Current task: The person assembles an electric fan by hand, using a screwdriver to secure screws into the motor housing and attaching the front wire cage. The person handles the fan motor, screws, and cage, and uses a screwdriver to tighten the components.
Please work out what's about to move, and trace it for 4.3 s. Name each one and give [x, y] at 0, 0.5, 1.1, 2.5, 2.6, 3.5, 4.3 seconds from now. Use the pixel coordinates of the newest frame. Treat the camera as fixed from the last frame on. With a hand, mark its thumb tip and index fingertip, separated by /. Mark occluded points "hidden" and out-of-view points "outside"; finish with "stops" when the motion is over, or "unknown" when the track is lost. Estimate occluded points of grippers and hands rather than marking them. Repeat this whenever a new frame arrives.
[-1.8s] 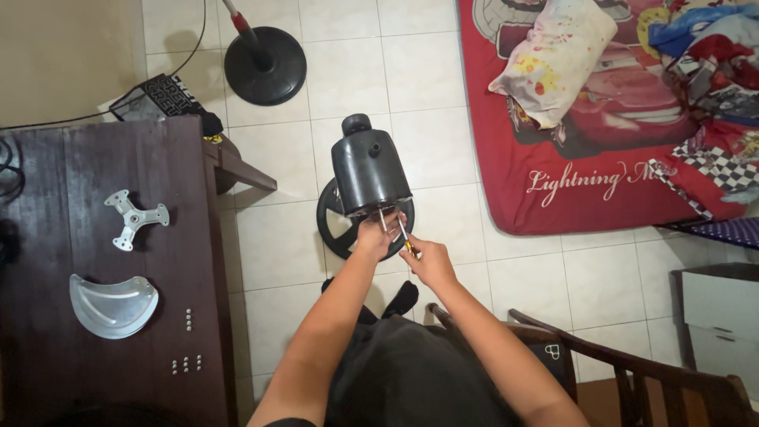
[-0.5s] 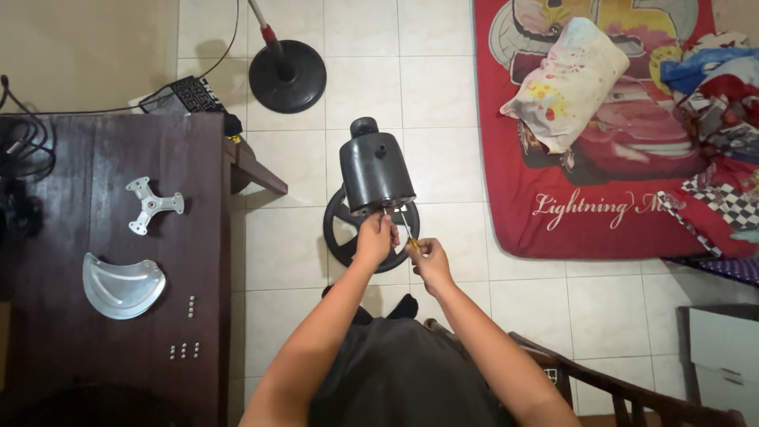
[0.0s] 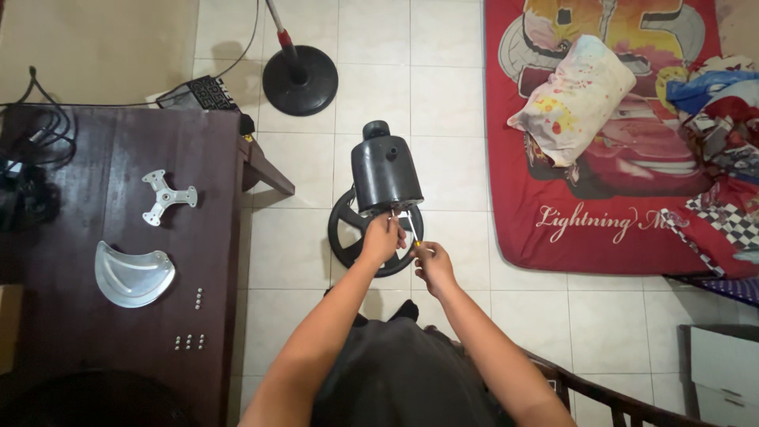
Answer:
right hand: [419, 247]/[417, 246] [420, 244]/[409, 250] [418, 244]/[407, 250] [412, 244]/[404, 250] [411, 247]/[404, 250] [407, 244]/[411, 233] [409, 237]/[414, 230]

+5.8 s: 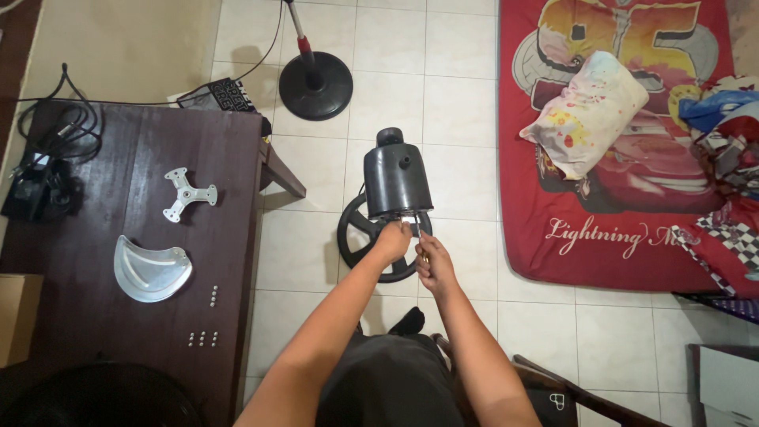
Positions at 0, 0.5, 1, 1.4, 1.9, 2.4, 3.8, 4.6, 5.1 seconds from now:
yellow-handled screwdriver: [422, 243] [421, 243] [433, 235] [445, 226] [445, 220] [366, 249] [122, 417] [125, 393] [96, 389]
black wire fan cage with open center ring: [104, 400] [104, 400] [104, 400] [104, 400] [104, 400] [104, 400] outside outside outside
left hand: [407, 222]/[409, 234] [408, 225]/[409, 239] [394, 234]/[389, 195] [402, 227]/[406, 203] [386, 227]/[382, 214] [295, 305]/[291, 303] outside outside outside
right hand: [422, 241]/[420, 234] [424, 248]/[422, 253] [433, 227]/[440, 200] [432, 223]/[431, 205] [430, 227]/[424, 205] [351, 248]/[346, 246] [145, 426]/[140, 403] [149, 405]/[147, 391] [100, 414]/[94, 404]

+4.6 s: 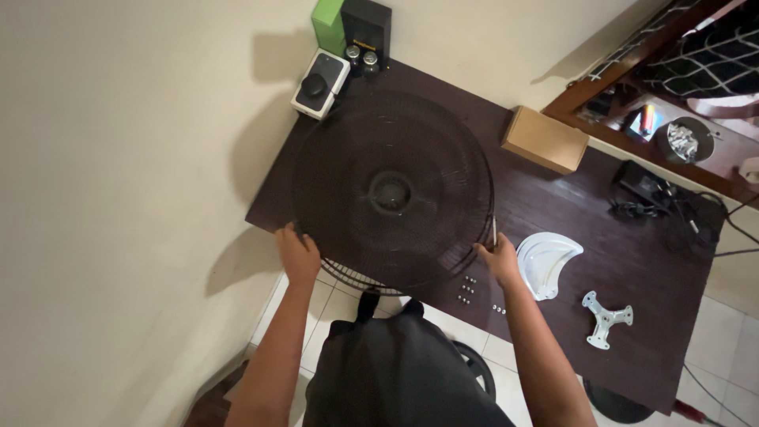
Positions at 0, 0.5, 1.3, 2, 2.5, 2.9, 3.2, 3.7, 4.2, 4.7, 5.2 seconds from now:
yellow-handled screwdriver: [495, 234] [536, 248] [588, 338] [543, 324] [594, 389] outside outside outside outside outside outside
black wire fan cage with open center ring: [390, 191] [455, 159] [570, 212] [567, 218] [581, 235] [643, 376] outside outside outside outside outside
left hand: [305, 235]/[292, 222] [321, 194]/[311, 176] [433, 200]/[460, 212] [435, 196]/[458, 209] [446, 206]/[470, 221] [511, 270]/[526, 300] [536, 320]/[543, 357] [538, 411]/outside outside outside outside
right hand: [475, 245]/[486, 245] [515, 244]/[518, 235] [580, 325]/[581, 309] [525, 320]/[531, 320] [586, 368]/[584, 372] outside outside outside outside outside outside

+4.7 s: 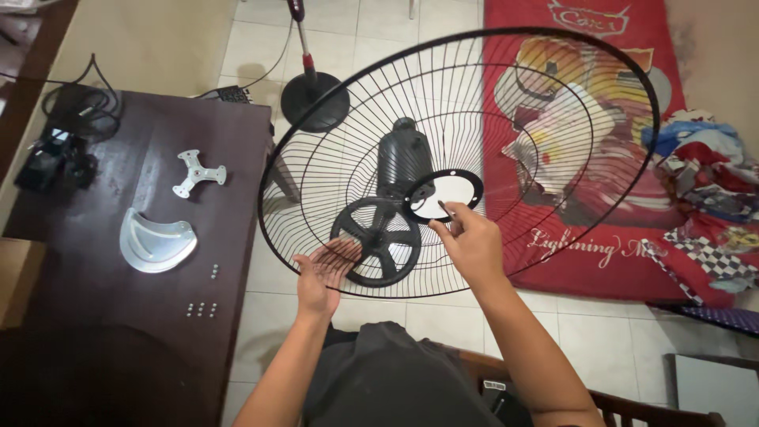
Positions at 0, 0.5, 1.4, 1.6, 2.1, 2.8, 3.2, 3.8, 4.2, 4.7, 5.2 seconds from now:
yellow-handled screwdriver: [449, 213] [430, 204] [423, 212] [427, 221] [420, 245] [409, 232] [409, 233] [411, 246] [408, 255] [406, 253] [407, 234]
black wire fan cage with open center ring: [442, 197] [420, 197] [409, 194] [408, 194] [397, 183] [393, 181] [392, 181] [397, 191] [402, 202] [410, 208] [409, 197]
left hand: [294, 256]/[339, 242] [267, 218]/[292, 201] [276, 194]/[311, 214] [275, 197]/[310, 215] [267, 195]/[301, 211] [262, 197]/[298, 212] [260, 198]/[298, 214] [268, 206]/[300, 217] [278, 207]/[302, 215] [296, 212]/[322, 209] [306, 195]/[326, 195]
right hand: [432, 225]/[446, 209] [411, 212]/[420, 212] [404, 226]/[423, 208] [415, 236]/[427, 228] [414, 256]/[413, 230] [409, 248]/[407, 228] [408, 246]/[405, 229] [412, 245]/[406, 234] [414, 252]/[405, 252] [408, 256]/[401, 255] [408, 240]/[402, 239]

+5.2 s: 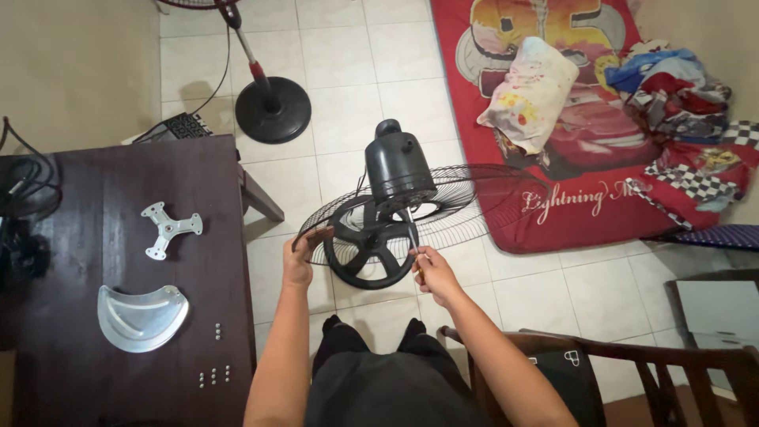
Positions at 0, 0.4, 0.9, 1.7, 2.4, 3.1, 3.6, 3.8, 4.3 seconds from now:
black wire fan cage with open center ring: [413, 212] [405, 206] [406, 207] [406, 206] [404, 203] stops

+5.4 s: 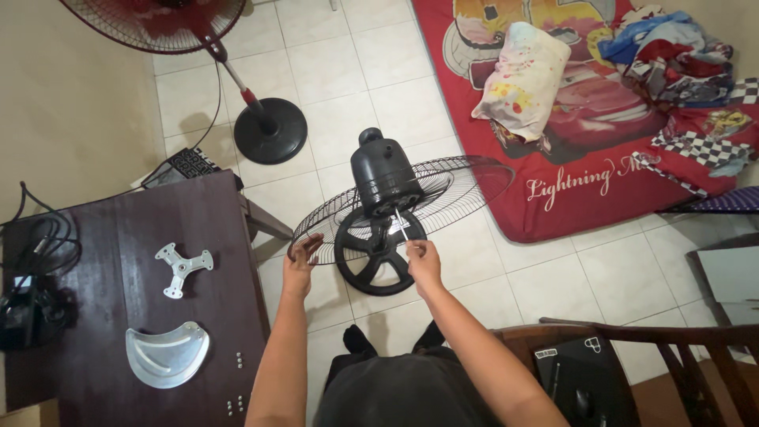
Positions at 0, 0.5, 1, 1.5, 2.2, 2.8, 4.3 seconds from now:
left hand: [297, 245]/[314, 237] [298, 248]/[315, 239] [299, 245]/[316, 238] [300, 244]/[317, 239] [310, 249]/[319, 242] [315, 256]/[323, 245] [306, 247]/[321, 245]

